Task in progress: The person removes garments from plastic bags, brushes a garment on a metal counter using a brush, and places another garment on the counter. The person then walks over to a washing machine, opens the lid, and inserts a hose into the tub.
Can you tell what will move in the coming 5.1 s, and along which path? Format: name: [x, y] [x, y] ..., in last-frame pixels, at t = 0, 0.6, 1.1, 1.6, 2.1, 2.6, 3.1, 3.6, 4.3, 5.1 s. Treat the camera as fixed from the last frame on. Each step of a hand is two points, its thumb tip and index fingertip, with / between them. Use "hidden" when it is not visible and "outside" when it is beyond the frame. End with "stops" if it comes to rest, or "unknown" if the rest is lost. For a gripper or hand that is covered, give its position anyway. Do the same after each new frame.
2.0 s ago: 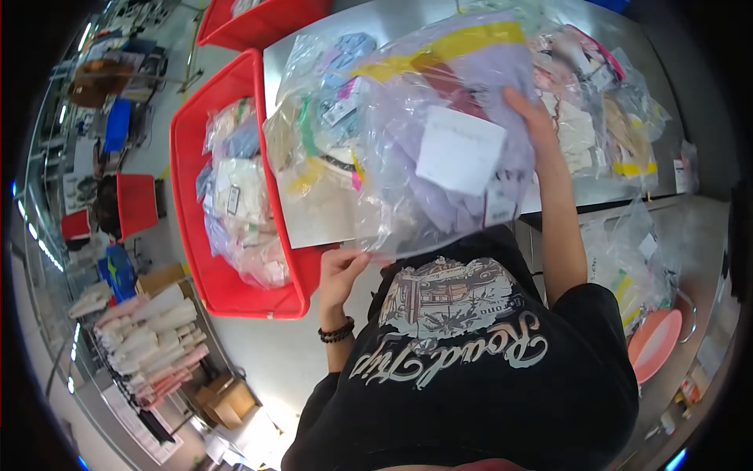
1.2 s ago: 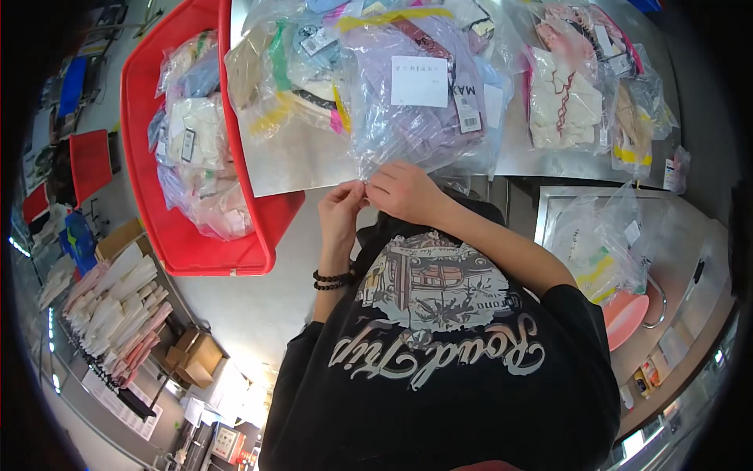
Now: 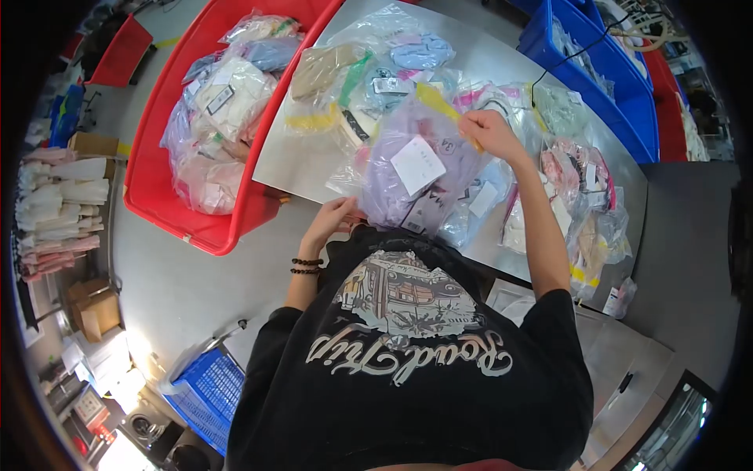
lavender garment: [419, 171] [458, 188] [454, 182] [470, 189] [478, 188] [499, 130] [635, 65] [338, 266] [469, 366] hidden
clear plastic bag with yellow strip and white label: [414, 162] [596, 227] [526, 373] [523, 344] [516, 346] [503, 343] [520, 330] stops
left hand: [354, 201]/[358, 202] [402, 152]/[403, 143] [433, 118]/[432, 111] [440, 179]/[437, 155] [469, 192]/[465, 174] [472, 2]/outside unknown
right hand: [467, 127]/[465, 136] [665, 286]/[667, 280] [542, 413]/[539, 412] [543, 336]/[559, 344] [496, 315]/[492, 315] [530, 329]/[523, 342] [467, 165]/[526, 120] [396, 258]/[385, 242] [432, 406]/[441, 400] unknown

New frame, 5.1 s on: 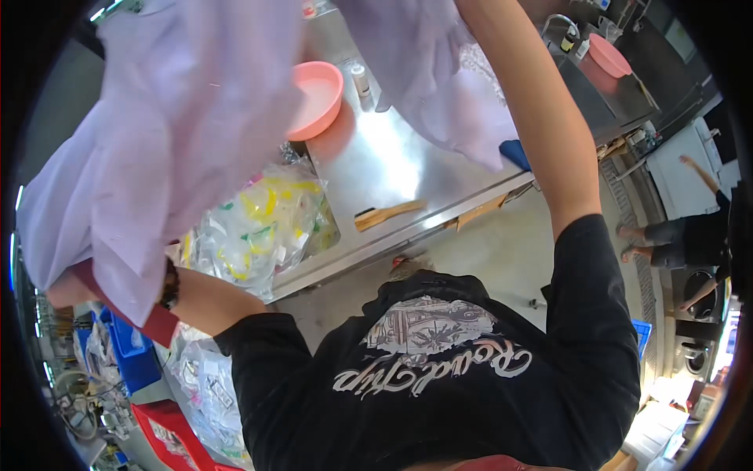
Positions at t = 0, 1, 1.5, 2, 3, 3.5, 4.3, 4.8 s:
lavender garment: hidden [462, 78] [480, 78] [476, 85] [451, 110] [458, 91] [474, 82] [474, 85]

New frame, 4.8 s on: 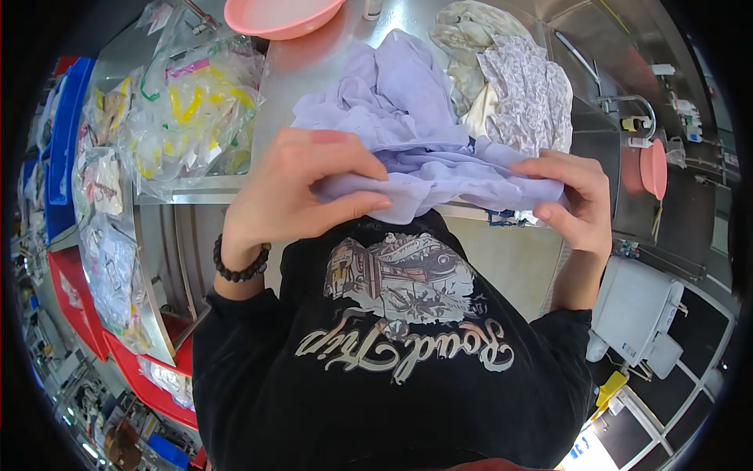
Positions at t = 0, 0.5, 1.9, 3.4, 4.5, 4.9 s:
lavender garment: [406, 135] [408, 194] [395, 156] [396, 158] [399, 152] [389, 146]
left hand: [372, 201]/[371, 185] [363, 270]/[360, 277] [381, 147]/[393, 161] [405, 197]/[422, 194] [374, 214]/[384, 216] [387, 215]/[378, 220]
right hand: [529, 215]/[522, 174] [509, 259]/[512, 260] [480, 176]/[470, 182] [478, 177]/[475, 200] [491, 215]/[494, 217] [477, 200]/[482, 189]

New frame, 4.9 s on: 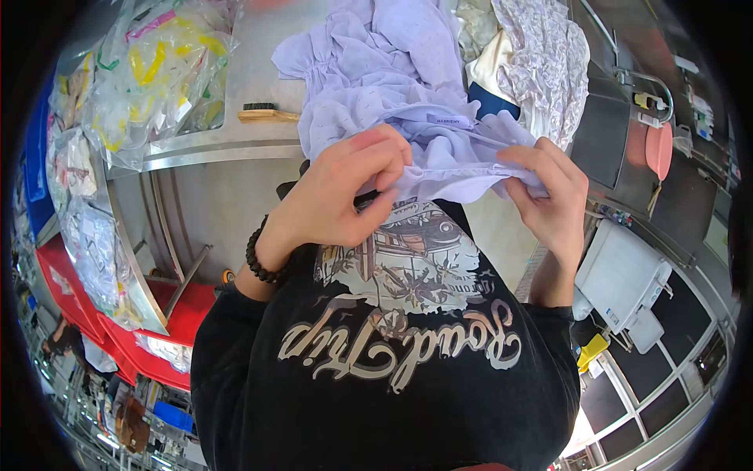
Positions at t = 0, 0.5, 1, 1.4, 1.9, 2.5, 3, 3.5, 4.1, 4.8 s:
lavender garment: [394, 100] [383, 108] [385, 114] [379, 110] [374, 105] [347, 90] [305, 71] [326, 54] [278, 61] [284, 62]
wooden scrub brush: [267, 113] [267, 113] [267, 113] [267, 113] [267, 113] [267, 113] [267, 113] [259, 114] [251, 97] [238, 70]
left hand: [388, 188]/[378, 197] [406, 198]/[394, 195] [398, 199]/[393, 207] [364, 169]/[364, 180] [333, 166]/[332, 173] [276, 113]/[309, 102] [331, 138]/[338, 106] [328, 152]/[340, 121] [257, 123]/[256, 74] [254, 111]/[254, 65]
right hand: [500, 175]/[509, 164] [493, 194]/[497, 189] [498, 188]/[509, 203] [507, 183]/[519, 199] [521, 175]/[532, 192] [342, 217]/[326, 207] [314, 191]/[306, 179] [269, 113]/[266, 93] outside [261, 52]/[231, 51]

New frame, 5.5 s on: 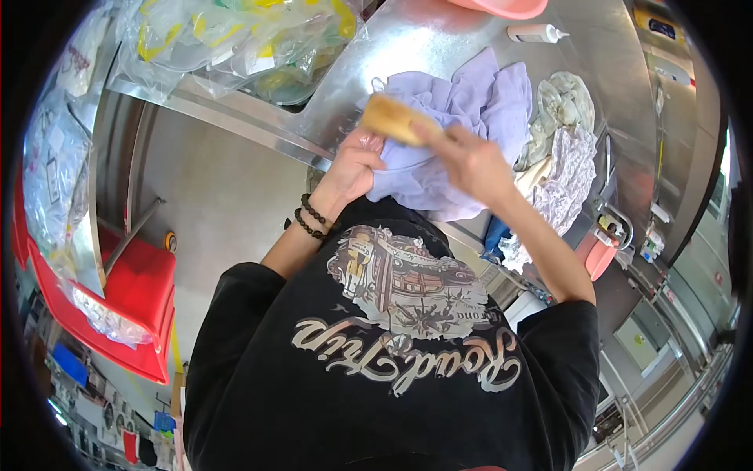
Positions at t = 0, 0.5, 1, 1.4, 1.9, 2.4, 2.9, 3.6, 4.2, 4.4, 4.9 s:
lavender garment: [447, 135] [447, 147] [460, 156] [474, 167] [540, 233] [550, 245] [548, 226] [539, 202] [541, 209] [538, 205] [521, 197]
wooden scrub brush: [400, 122] [432, 65] [386, 48] stops
left hand: [377, 166]/[390, 111] [377, 174]/[394, 122] [387, 173]/[400, 161] [408, 170]/[410, 178] [495, 249]/[484, 250] [512, 262]/[502, 259] [512, 201]/[495, 199] [513, 219]/[519, 208] [524, 223]/[528, 209] [527, 228]/[531, 216] [517, 231]/[520, 234]
right hand: [453, 138]/[427, 114] [454, 96]/[445, 70] [418, 104]/[400, 87] [482, 167]/[480, 165] [544, 278]/[553, 275] [544, 287]/[553, 279] [565, 260]/[566, 252] [567, 256]/[567, 252] [559, 257]/[561, 249] [554, 259]/[558, 251] [511, 259]/[518, 246]

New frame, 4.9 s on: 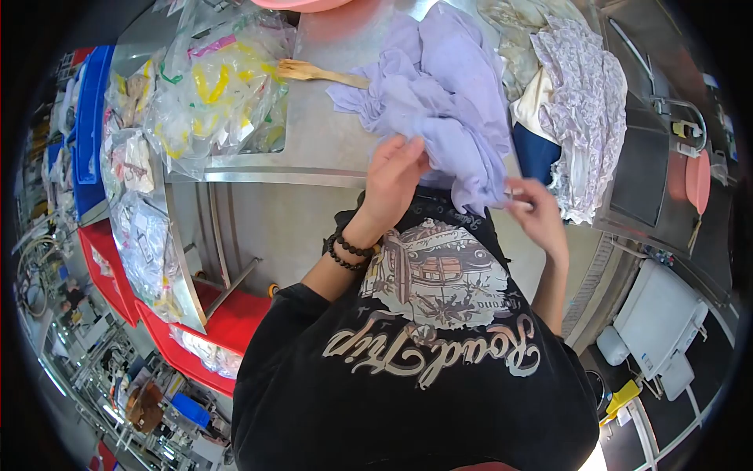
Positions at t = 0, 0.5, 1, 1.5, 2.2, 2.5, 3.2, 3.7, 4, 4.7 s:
lavender garment: [438, 106] [428, 108] [423, 117] [428, 117] [426, 118] [427, 115] [430, 124] [432, 124] [435, 123] [441, 129]
left hand: [416, 139]/[426, 141] [392, 164]/[406, 170] [364, 156]/[370, 163] [388, 129]/[390, 128] [390, 135]/[404, 139] [375, 120]/[390, 122] [377, 115]/[394, 112] [393, 118]/[404, 117] [392, 121]/[403, 121] [411, 136]/[429, 128]
right hand: [518, 194]/[517, 174] [457, 145]/[444, 130] [496, 164]/[493, 174] [478, 149]/[463, 153] [447, 168]/[437, 151] [469, 155]/[458, 137] [515, 155]/[506, 128] [543, 159]/[539, 121] [543, 158]/[535, 120] [550, 156]/[539, 131]

